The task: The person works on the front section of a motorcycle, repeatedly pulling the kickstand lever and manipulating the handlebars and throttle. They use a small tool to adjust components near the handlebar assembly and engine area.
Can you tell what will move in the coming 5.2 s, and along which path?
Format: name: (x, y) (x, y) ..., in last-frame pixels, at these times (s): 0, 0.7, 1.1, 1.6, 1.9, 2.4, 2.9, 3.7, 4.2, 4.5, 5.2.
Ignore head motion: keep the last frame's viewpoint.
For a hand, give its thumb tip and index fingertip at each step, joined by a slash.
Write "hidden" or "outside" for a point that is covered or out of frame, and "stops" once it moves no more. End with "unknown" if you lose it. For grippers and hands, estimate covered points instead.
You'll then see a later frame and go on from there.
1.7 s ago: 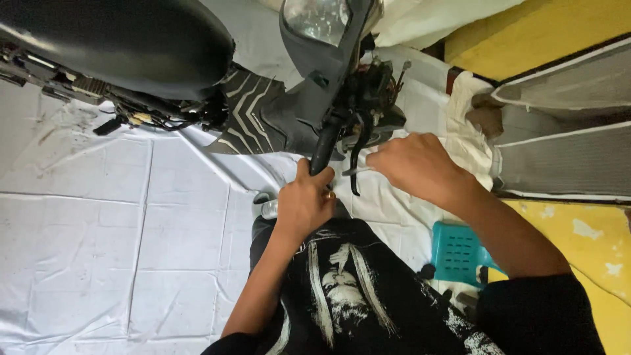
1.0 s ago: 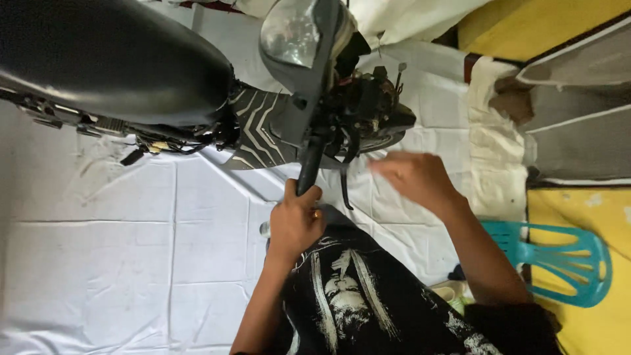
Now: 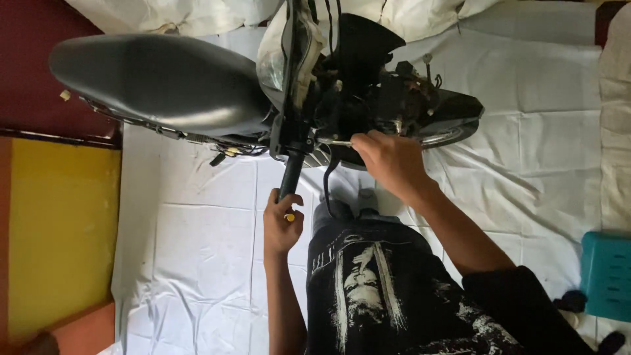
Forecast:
small toothbrush-like brush: (343, 143) (352, 167) (363, 152) (351, 176) (354, 170) (352, 156) (338, 192) (340, 181) stops
small clear spray bottle with gold top: (290, 218) (289, 217) (284, 221) (284, 222) (289, 222) (288, 224) (286, 222) (285, 219) (282, 219) (281, 220) (276, 221)
right hand: (361, 142)/(354, 143) (365, 170)/(362, 168) (378, 157)/(371, 153) (366, 176)/(361, 176) (368, 168)/(362, 171) (365, 163)/(359, 159) (350, 190)/(344, 187) (354, 179)/(346, 177) (352, 176)/(343, 176) (349, 182)/(340, 183) (348, 177)/(340, 175)

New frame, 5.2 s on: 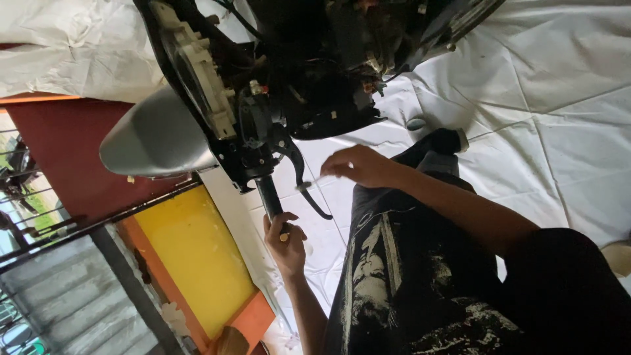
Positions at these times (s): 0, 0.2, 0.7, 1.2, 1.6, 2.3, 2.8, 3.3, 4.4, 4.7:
small toothbrush-like brush: (319, 179) (320, 152) (315, 147) (311, 146) (312, 157) (303, 159) (300, 147) (294, 164) (296, 168) (300, 169)
right hand: (330, 171)/(323, 172) (335, 147)/(324, 146) (328, 150)/(325, 149) (326, 140)/(322, 142) (326, 151)/(321, 151) (316, 156)/(311, 154) (320, 147)/(312, 146) (306, 163)/(306, 161) (313, 166)/(310, 164) (318, 168)/(319, 166)

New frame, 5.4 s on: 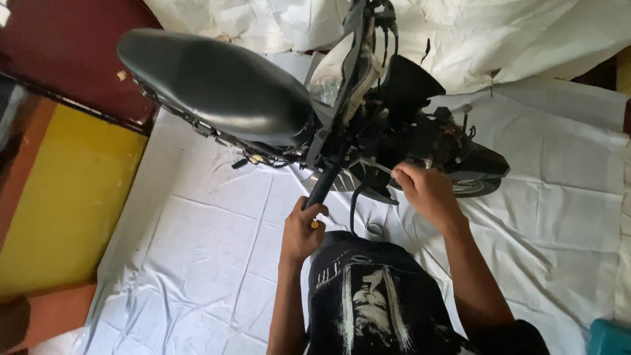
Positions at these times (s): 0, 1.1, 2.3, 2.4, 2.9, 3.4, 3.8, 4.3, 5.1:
small toothbrush-like brush: (383, 168) (380, 179) (385, 192) (379, 190) (391, 173) (384, 182) (375, 193) (377, 189) (384, 178)
right hand: (397, 178)/(396, 177) (392, 184)/(387, 188) (398, 196)/(393, 202) (388, 195)/(387, 199) (402, 181)/(403, 192) (394, 186)/(394, 192) (383, 196)/(383, 200) (389, 193)/(385, 195) (395, 184)/(391, 190)

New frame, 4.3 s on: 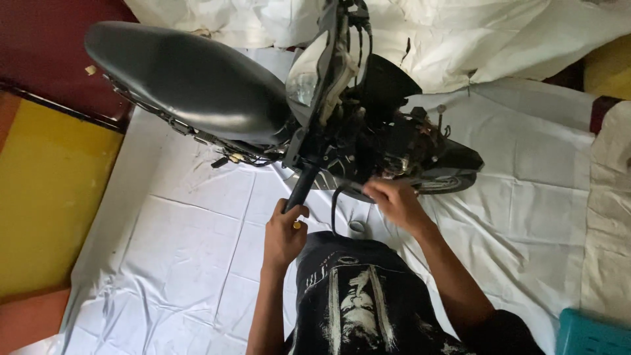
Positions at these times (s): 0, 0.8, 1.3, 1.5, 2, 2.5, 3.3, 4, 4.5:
small toothbrush-like brush: (356, 186) (362, 176) (361, 170) (360, 178) (361, 192) (361, 185) (347, 219) (356, 200) (352, 226)
right hand: (368, 191)/(364, 193) (373, 182)/(370, 187) (373, 179)/(370, 182) (372, 186)/(372, 187) (373, 197)/(371, 197) (367, 194)/(368, 201) (358, 217)/(355, 216) (363, 205)/(358, 207) (360, 221)/(356, 224)

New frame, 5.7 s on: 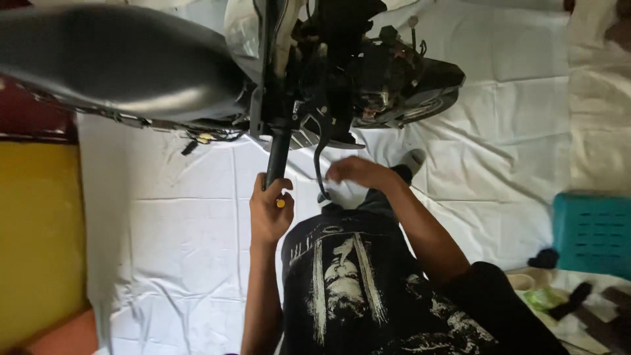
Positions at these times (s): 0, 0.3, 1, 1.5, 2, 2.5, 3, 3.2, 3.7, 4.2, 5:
small toothbrush-like brush: (328, 180) (326, 181) (325, 159) (341, 137) (344, 153) (321, 169) (295, 162) (298, 186) (304, 183) (319, 160) (295, 164)
small clear spray bottle with gold top: (280, 203) (279, 206) (279, 210) (278, 212) (277, 216) (299, 234) (305, 209) (294, 211) (286, 216) (278, 219) (258, 226)
left hand: (285, 198)/(292, 191) (285, 198)/(294, 192) (287, 201)/(296, 196) (285, 201)/(295, 197) (291, 201)/(286, 175) (271, 204)/(282, 189) (316, 211)/(311, 196) (307, 216)/(294, 197) (297, 217)/(291, 204) (286, 214)/(284, 209) (271, 222)/(264, 219)
right hand: (335, 171)/(330, 179) (338, 167)/(332, 177) (337, 160)/(331, 161) (351, 142)/(345, 147) (360, 161)/(363, 165) (344, 177)/(332, 173) (303, 160)/(325, 169) (310, 186)/(323, 191) (310, 181)/(321, 183) (328, 161)/(337, 153) (309, 160)/(319, 158)

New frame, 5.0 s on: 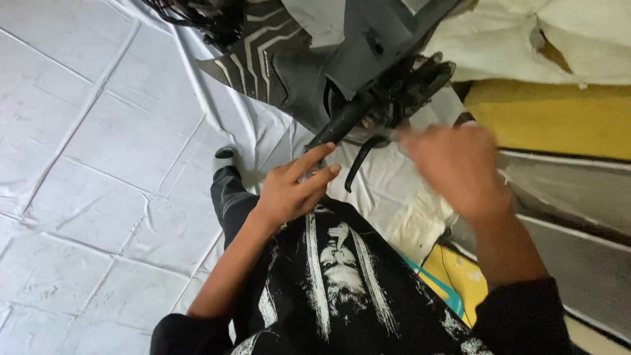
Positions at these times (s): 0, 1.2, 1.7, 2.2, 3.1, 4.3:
small toothbrush-like brush: (388, 133) (372, 182) (371, 178) (364, 186) (404, 146) (388, 145)
left hand: (324, 176)/(335, 171) (327, 175)/(347, 169) (327, 169)/(350, 166) (330, 170)/(352, 167) (331, 177)/(352, 171) (326, 180)/(341, 163)
right hand: (421, 141)/(424, 144) (399, 189)/(379, 180) (391, 182)/(376, 177) (391, 189)/(387, 194) (430, 159)/(428, 171) (396, 167)/(388, 157)

